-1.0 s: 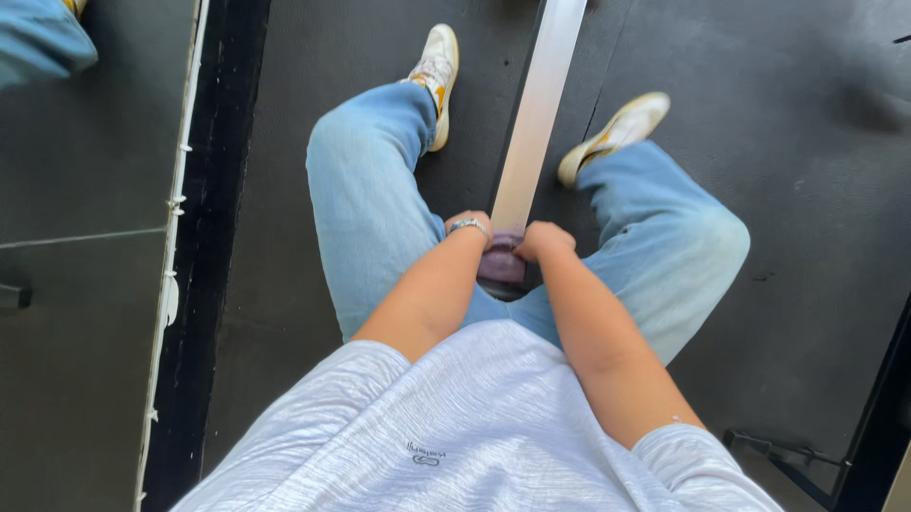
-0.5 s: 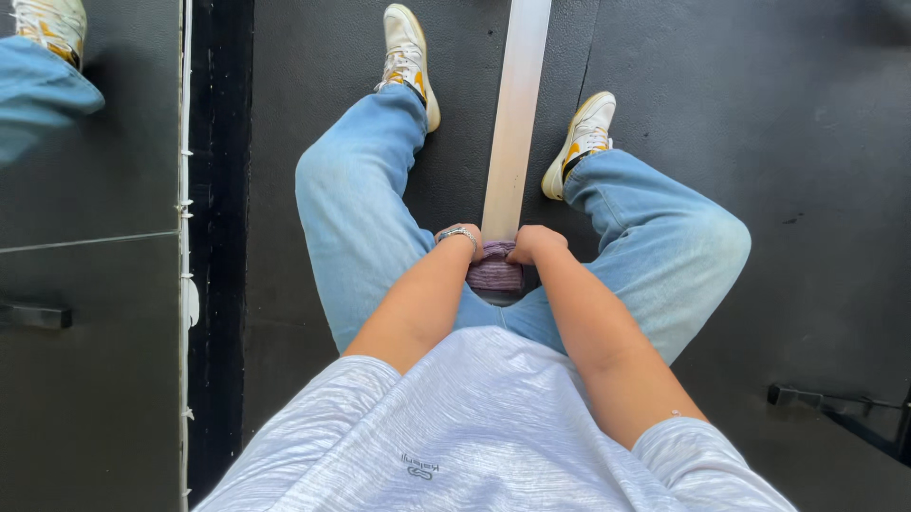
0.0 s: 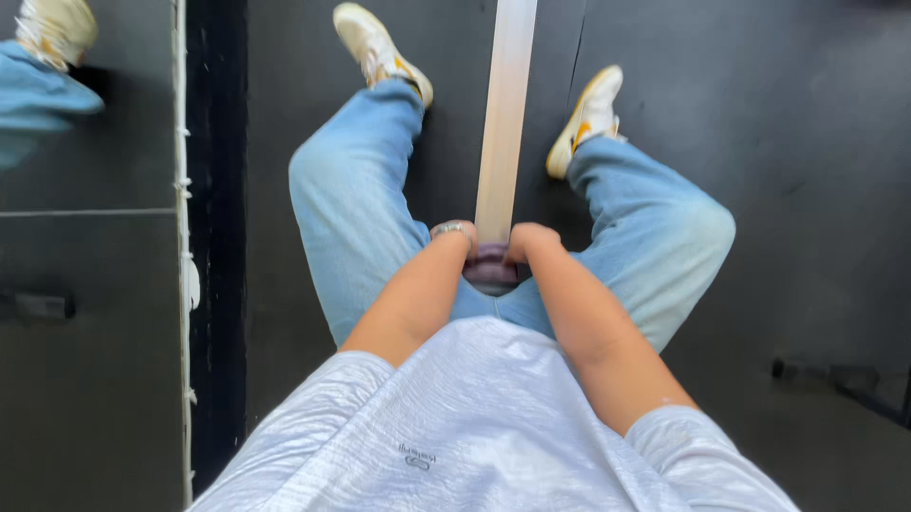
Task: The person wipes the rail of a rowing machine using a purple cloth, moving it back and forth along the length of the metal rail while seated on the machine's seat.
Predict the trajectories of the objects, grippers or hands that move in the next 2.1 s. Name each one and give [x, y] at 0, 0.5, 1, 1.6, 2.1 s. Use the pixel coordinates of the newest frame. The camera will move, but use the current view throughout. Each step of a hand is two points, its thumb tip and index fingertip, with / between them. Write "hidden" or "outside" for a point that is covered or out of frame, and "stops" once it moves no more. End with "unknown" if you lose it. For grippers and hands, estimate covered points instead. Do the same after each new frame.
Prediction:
purple cloth: [490, 267] [489, 254] [482, 179] [492, 188] [493, 184]
left hand: [474, 259]/[466, 251] [472, 240]/[469, 233] [481, 204]/[477, 190] [473, 190]/[457, 169] [480, 238]/[489, 199]
right hand: [504, 263]/[516, 252] [503, 241]/[510, 232] [493, 201]/[498, 179] [504, 207]/[510, 199] [501, 216]/[498, 196]

